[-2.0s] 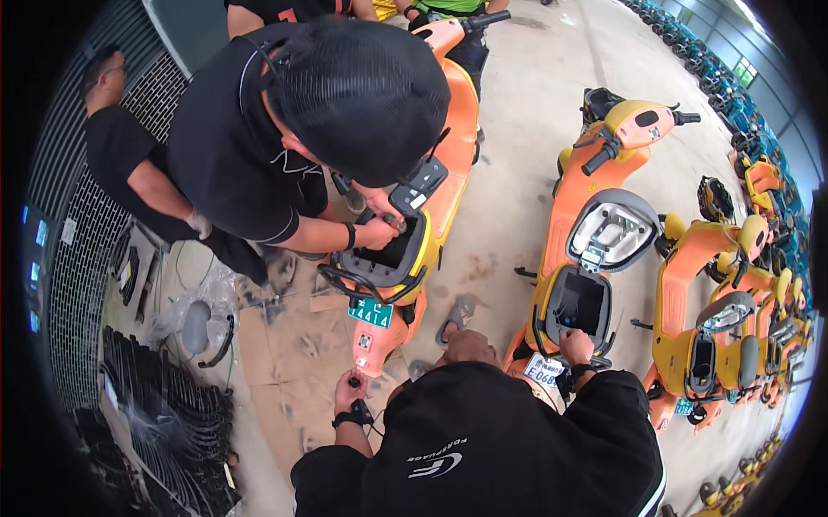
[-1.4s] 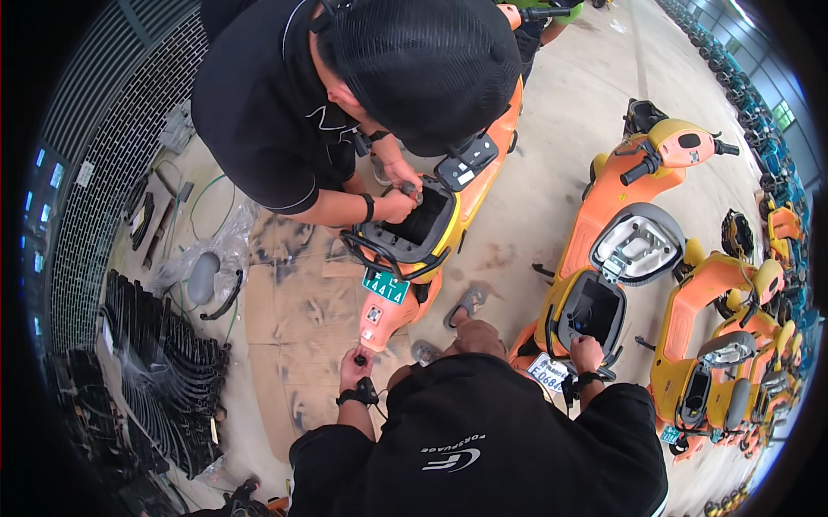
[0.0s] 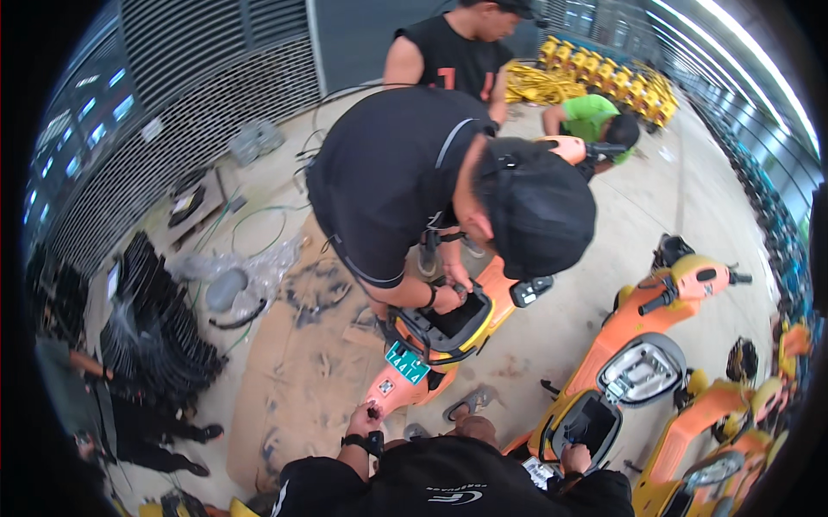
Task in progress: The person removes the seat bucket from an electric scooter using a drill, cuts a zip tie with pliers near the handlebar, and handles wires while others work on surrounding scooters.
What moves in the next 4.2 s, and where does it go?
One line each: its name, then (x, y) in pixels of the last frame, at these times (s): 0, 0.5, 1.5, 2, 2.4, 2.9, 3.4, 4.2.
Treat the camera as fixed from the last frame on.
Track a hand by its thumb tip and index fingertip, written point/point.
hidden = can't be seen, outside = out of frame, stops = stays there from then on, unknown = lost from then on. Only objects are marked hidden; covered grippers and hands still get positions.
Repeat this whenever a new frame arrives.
small black lock with thin cable: (374, 412) (371, 409) (373, 409) (368, 411) (366, 409) (347, 418) stops
left hand: (376, 403)/(375, 401) (375, 399)/(375, 397) (376, 399)/(377, 401) (372, 401)/(373, 403) (369, 402)/(372, 399) (349, 408)/(349, 406) (355, 407)/(353, 412) (346, 408)/(351, 415)
right hand: (574, 447)/(575, 451) (574, 445)/(575, 451) (576, 445)/(575, 450) (579, 441)/(578, 446) (532, 384)/(526, 384) (488, 383)/(483, 385) (522, 414)/(517, 414) (517, 412)/(513, 413)

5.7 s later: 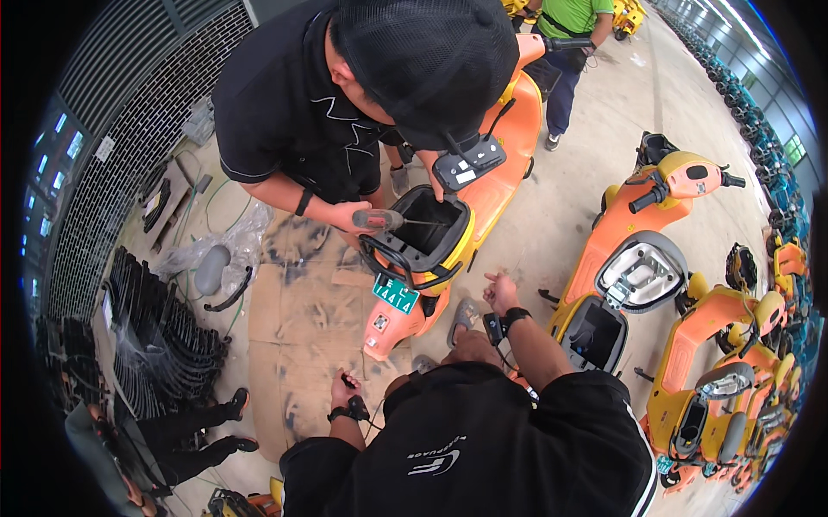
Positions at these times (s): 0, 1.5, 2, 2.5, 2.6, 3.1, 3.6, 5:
dark gray seat bucket: (422, 227) (445, 184) (459, 175) (479, 174) (480, 177) (476, 203) (480, 195) (476, 213)
left hand: (343, 369)/(347, 375) (336, 372)/(340, 381) (376, 312)/(377, 330) (415, 243)/(421, 240) (419, 230)/(421, 223) (426, 221)/(430, 229) (448, 212)/(430, 226) (453, 214)/(457, 212)
right hand: (498, 277)/(488, 278) (476, 181)/(484, 193) (506, 176)/(516, 186) (524, 178)/(533, 185) (527, 180)/(536, 186) (522, 194)/(525, 207) (523, 192)/(532, 207) (526, 209)/(530, 222)

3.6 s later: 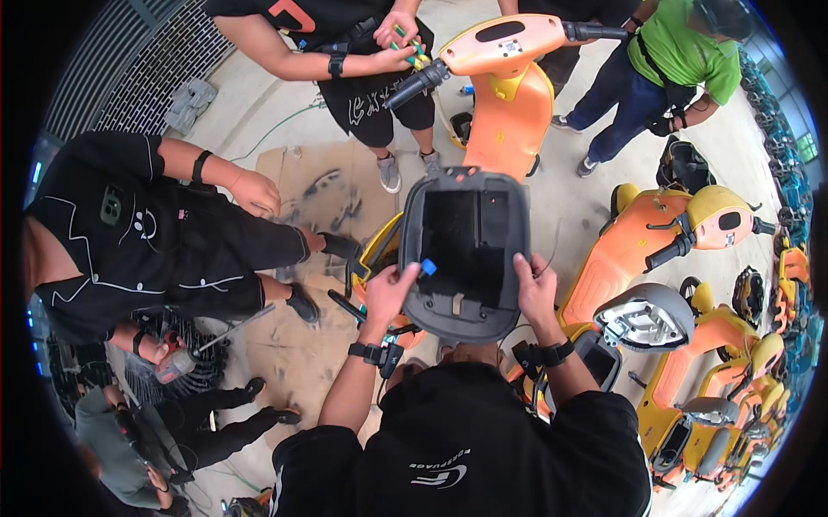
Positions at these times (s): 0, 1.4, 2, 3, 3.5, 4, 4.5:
dark gray seat bucket: (464, 255) (458, 281) (480, 279) (518, 295) (522, 302) (500, 331) (472, 345)
left hand: (426, 272)/(407, 279) (431, 279)/(437, 270) (407, 293)/(411, 285) (350, 348)/(354, 351) (290, 380)/(294, 391) (308, 372)/(306, 376) (288, 372)/(289, 374)
right hand: (519, 257)/(528, 276) (521, 273)/(525, 289) (552, 267)/(548, 273) (549, 313)/(552, 322) (528, 327)/(527, 334) (500, 351)/(500, 358) (483, 365)/(482, 370)

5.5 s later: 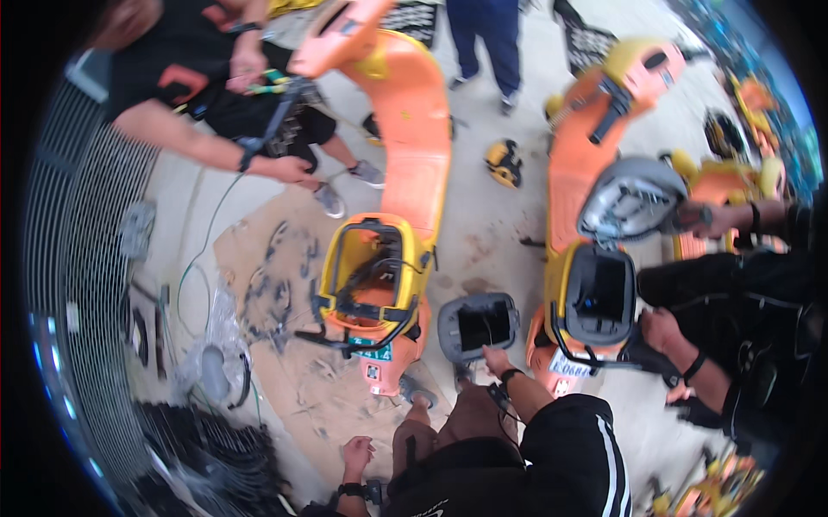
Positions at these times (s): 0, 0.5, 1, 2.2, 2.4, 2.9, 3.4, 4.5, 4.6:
dark gray seat bucket: (477, 326) (494, 335) (458, 352) (470, 364) stops
left hand: (370, 440)/(373, 441) (401, 496)/(407, 495) (408, 515)/(411, 512) (249, 450)/(252, 447) (236, 412)/(239, 408) (205, 260)/(209, 261) (234, 219)/(241, 213) (297, 133)/(295, 139) (296, 133)/(294, 140)
right hand: (488, 346)/(487, 357) (476, 342)/(476, 349) (420, 375)/(427, 378) (376, 394)/(383, 397) (340, 381)/(343, 388) (307, 371)/(312, 379) (299, 369)/(302, 375) (324, 343)/(325, 351) (323, 342)/(325, 351)

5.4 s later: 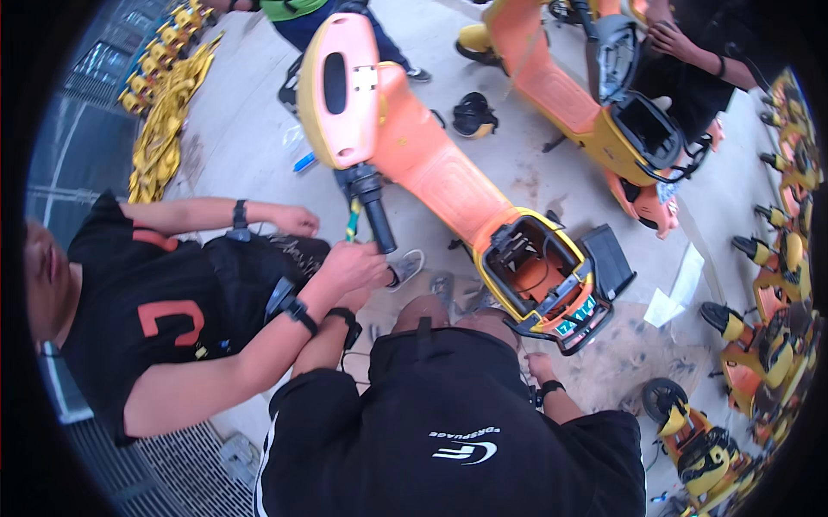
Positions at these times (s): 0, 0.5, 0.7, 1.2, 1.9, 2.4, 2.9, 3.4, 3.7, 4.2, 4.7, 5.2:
orange and yellow scooter with green plate: (459, 196) (459, 196) (459, 196) (459, 196) (459, 196) (460, 195) (454, 195) (461, 196) (457, 194) (462, 192) (484, 218) (465, 198)
left hand: (378, 269)/(377, 266) (422, 257)/(410, 246) (444, 256)/(435, 248) (460, 285)/(458, 280) (389, 265)/(381, 254) (327, 224)/(308, 208) (325, 217)/(308, 202) (333, 223)/(312, 199) (324, 212)/(297, 194) (258, 142)/(245, 133) (369, 174)/(373, 168) (439, 249)/(443, 255)
right hand: (530, 355)/(528, 357) (533, 353)/(530, 357) (528, 349)/(526, 352) (537, 361)/(533, 364) (540, 356)/(536, 361) (519, 318)/(523, 319) (516, 284)/(520, 286) (484, 272)/(487, 278) (504, 277)/(501, 282) (497, 273)/(494, 278) (482, 271)/(481, 282) (434, 262)/(439, 256)

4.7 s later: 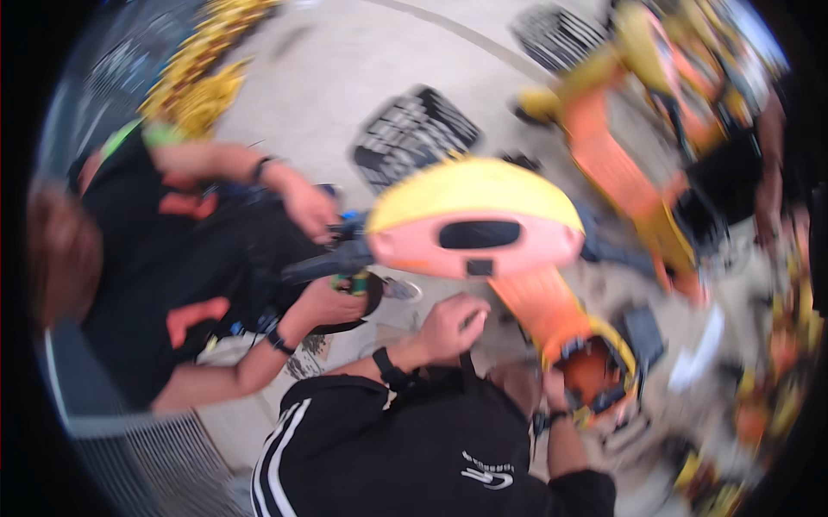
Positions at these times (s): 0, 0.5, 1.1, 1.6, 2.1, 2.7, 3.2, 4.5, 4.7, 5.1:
green and yellow pliers: (349, 282) (349, 282) hidden hidden hidden hidden (322, 300) (414, 370) (399, 348) (373, 313)
small black lock with thin cable: hidden (504, 352) hidden hidden hidden (259, 237) (237, 250) (247, 226) (251, 239) (222, 247)
left hand: (480, 314)/(483, 307) (510, 352)/(512, 356) (489, 348)/(488, 348) (498, 352)/(498, 352) (304, 318)/(306, 311) (261, 236)/(257, 237) (240, 254)/(242, 258) (255, 229)/(253, 220) (255, 241)/(246, 233) (243, 241)/(237, 235)
right hand: (546, 370)/(543, 379) (509, 370)/(513, 362) (645, 435)/(656, 435) (634, 434)/(652, 434) (427, 389)/(425, 371) (351, 269)/(349, 267) (343, 306)/(339, 306) (440, 372)/(431, 382) (421, 353)/(413, 365) (401, 323)/(398, 320)

